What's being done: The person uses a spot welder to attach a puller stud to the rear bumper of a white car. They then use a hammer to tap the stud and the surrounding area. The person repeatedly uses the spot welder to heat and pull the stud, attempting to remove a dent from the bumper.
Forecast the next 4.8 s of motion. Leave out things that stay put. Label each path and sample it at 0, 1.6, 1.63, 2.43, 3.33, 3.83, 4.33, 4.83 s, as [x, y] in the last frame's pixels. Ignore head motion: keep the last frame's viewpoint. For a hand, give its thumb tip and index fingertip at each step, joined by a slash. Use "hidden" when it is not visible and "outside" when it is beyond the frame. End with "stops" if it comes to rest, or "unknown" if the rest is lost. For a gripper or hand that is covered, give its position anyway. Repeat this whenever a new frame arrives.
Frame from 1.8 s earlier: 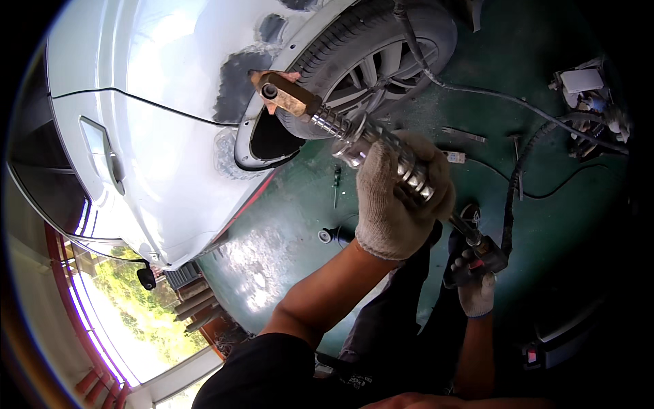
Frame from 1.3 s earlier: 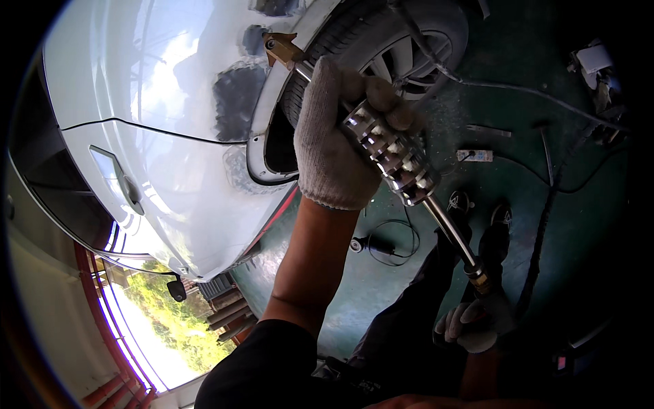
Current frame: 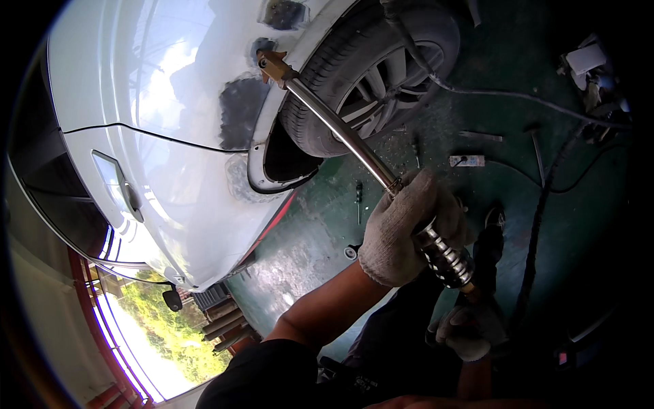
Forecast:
spot welder gun with slide hammer puller: [399, 192] [402, 197] [402, 197] [396, 195] [410, 192] [402, 191] [403, 189] [389, 204]
left hand: [415, 162]/[438, 211] [423, 160]/[420, 215] [431, 170]/[424, 223] [424, 169]/[420, 223] [422, 165]/[432, 210] [415, 162]/[425, 219] [419, 161]/[419, 218] [392, 209]/[383, 245]
right hand: [449, 340]/[456, 321] [441, 325]/[448, 310] [442, 323]/[449, 308] [442, 318]/[448, 308] [453, 330]/[458, 306] [465, 304]/[464, 296] [451, 321]/[454, 305] [443, 305]/[449, 296]

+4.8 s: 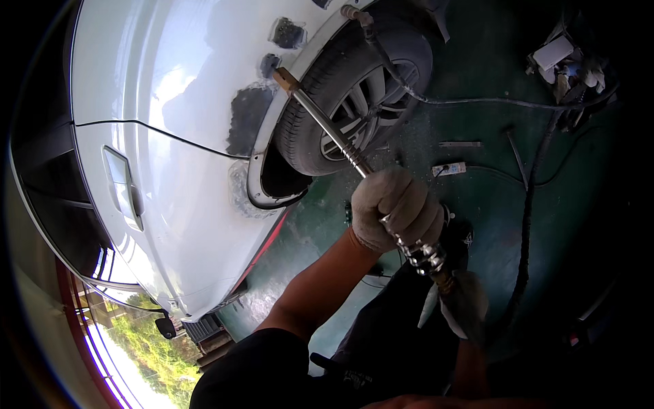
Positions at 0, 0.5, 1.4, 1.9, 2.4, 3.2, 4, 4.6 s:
spot welder gun with slide hammer puller: [380, 194] [376, 229] [357, 205] [359, 195] [358, 197] [362, 201] [359, 203] [357, 201]
left hand: [384, 177]/[380, 214] [389, 212]/[386, 242] [380, 192]/[370, 221] [374, 183]/[371, 209] [378, 178]/[372, 212] [378, 179]/[376, 217] [365, 180]/[372, 215] [364, 181]/[370, 215]
right hand: [442, 295]/[447, 283] [435, 334]/[434, 313] [400, 321]/[404, 300] [407, 313]/[411, 295] [410, 315]/[413, 299] [413, 326]/[418, 309] [413, 320]/[416, 303] [411, 321]/[413, 303]

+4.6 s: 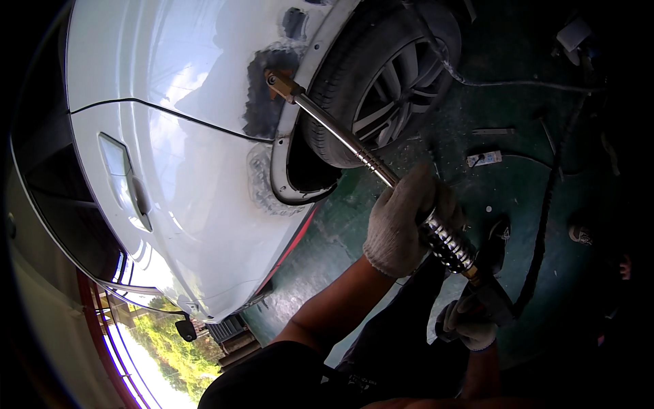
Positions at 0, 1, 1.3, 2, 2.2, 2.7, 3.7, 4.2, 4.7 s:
spot welder gun with slide hammer puller: [403, 191] [407, 195] [390, 204] [398, 196] [397, 196] [390, 213] [408, 195] [396, 201] [387, 212]
left hand: [418, 162]/[425, 207] [407, 151]/[416, 203] [405, 195]/[408, 237] [413, 172]/[418, 215] [414, 171]/[417, 214] [400, 171]/[407, 218] [429, 174]/[438, 208] [419, 173]/[417, 216] [377, 145]/[382, 194]
right hand: [459, 329]/[463, 309] [459, 336]/[465, 316] [466, 308]/[469, 298] [454, 330]/[459, 309] [454, 330]/[459, 310] [448, 323]/[449, 319] [466, 323]/[470, 306] [450, 324]/[457, 306] [447, 317]/[444, 313]

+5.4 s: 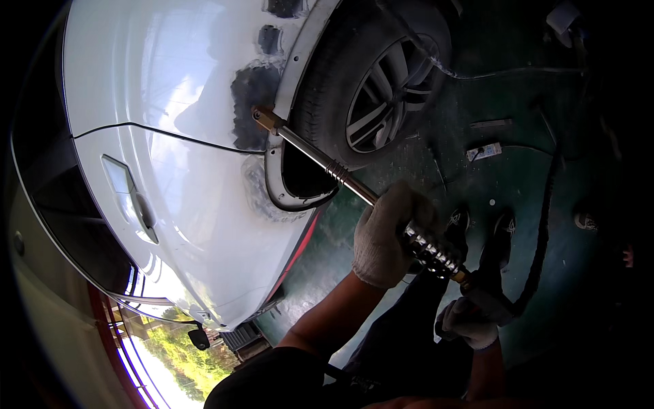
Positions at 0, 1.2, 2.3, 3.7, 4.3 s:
spot welder gun with slide hammer puller: [384, 209] [385, 210] [374, 216] [374, 216] [364, 240]
left hand: [401, 185]/[406, 224] [400, 191]/[408, 228] [354, 162]/[361, 211] [393, 200]/[392, 240] [365, 230]/[364, 256]
right hand: [453, 328]/[458, 308] [454, 320]/[458, 306] [447, 328]/[445, 316] [440, 332]/[444, 318] [438, 324]/[447, 309]

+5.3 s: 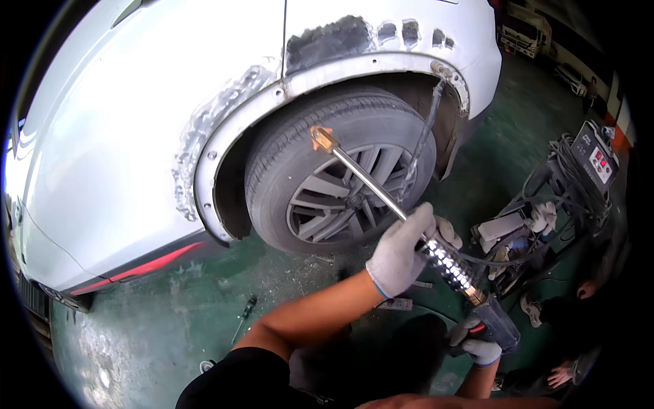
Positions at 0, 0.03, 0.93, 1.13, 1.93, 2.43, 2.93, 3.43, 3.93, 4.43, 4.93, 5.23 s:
spot welder gun with slide hammer puller: [414, 227] [414, 227] [441, 183] [442, 172] [452, 163] [456, 162] [461, 170] [442, 170] [457, 166] [456, 163] [452, 167] [436, 181]
left hand: [430, 214]/[427, 233] [427, 211]/[427, 233] [438, 137]/[440, 169] [441, 130]/[444, 164] [451, 116]/[452, 151] [450, 109]/[455, 150] [446, 97]/[454, 151] [438, 104]/[435, 162] [448, 106]/[452, 155] [442, 101]/[447, 149] [424, 84]/[426, 129] [430, 117]/[435, 163]
right hand: [467, 351]/[469, 328] [465, 349]/[468, 327] [472, 326]/[471, 313] [471, 321]/[470, 313] [479, 316]/[477, 306] [486, 318]/[491, 308] [519, 301]/[525, 293] [488, 301]/[498, 286] [487, 320]/[489, 311] [486, 318]/[491, 309] [487, 322]/[493, 306] [492, 303]/[505, 292]

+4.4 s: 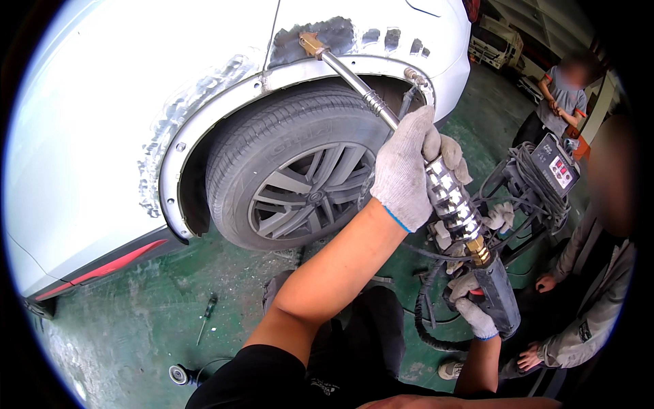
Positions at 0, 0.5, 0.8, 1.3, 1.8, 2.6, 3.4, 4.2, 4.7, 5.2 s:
spot welder gun with slide hammer puller: [427, 164] [423, 167] [408, 179] [426, 170] [420, 166] [417, 174] [417, 165] [420, 168] [427, 170] [418, 164]
left hand: [420, 108]/[422, 151] [406, 92]/[405, 132] [413, 122]/[413, 163] [425, 127]/[427, 158] [417, 122]/[418, 154] [411, 114]/[416, 162] [413, 117]/[415, 154] [383, 85]/[392, 123] [426, 115]/[436, 150] [410, 112]/[418, 154]
right hand: [456, 303]/[460, 296] [458, 307]/[461, 293] [460, 290]/[471, 280] [453, 300]/[457, 294] [450, 297]/[455, 290] [467, 289]/[474, 280] [450, 298]/[453, 289] [455, 306]/[458, 294] [461, 311]/[458, 294] [450, 301]/[454, 292]

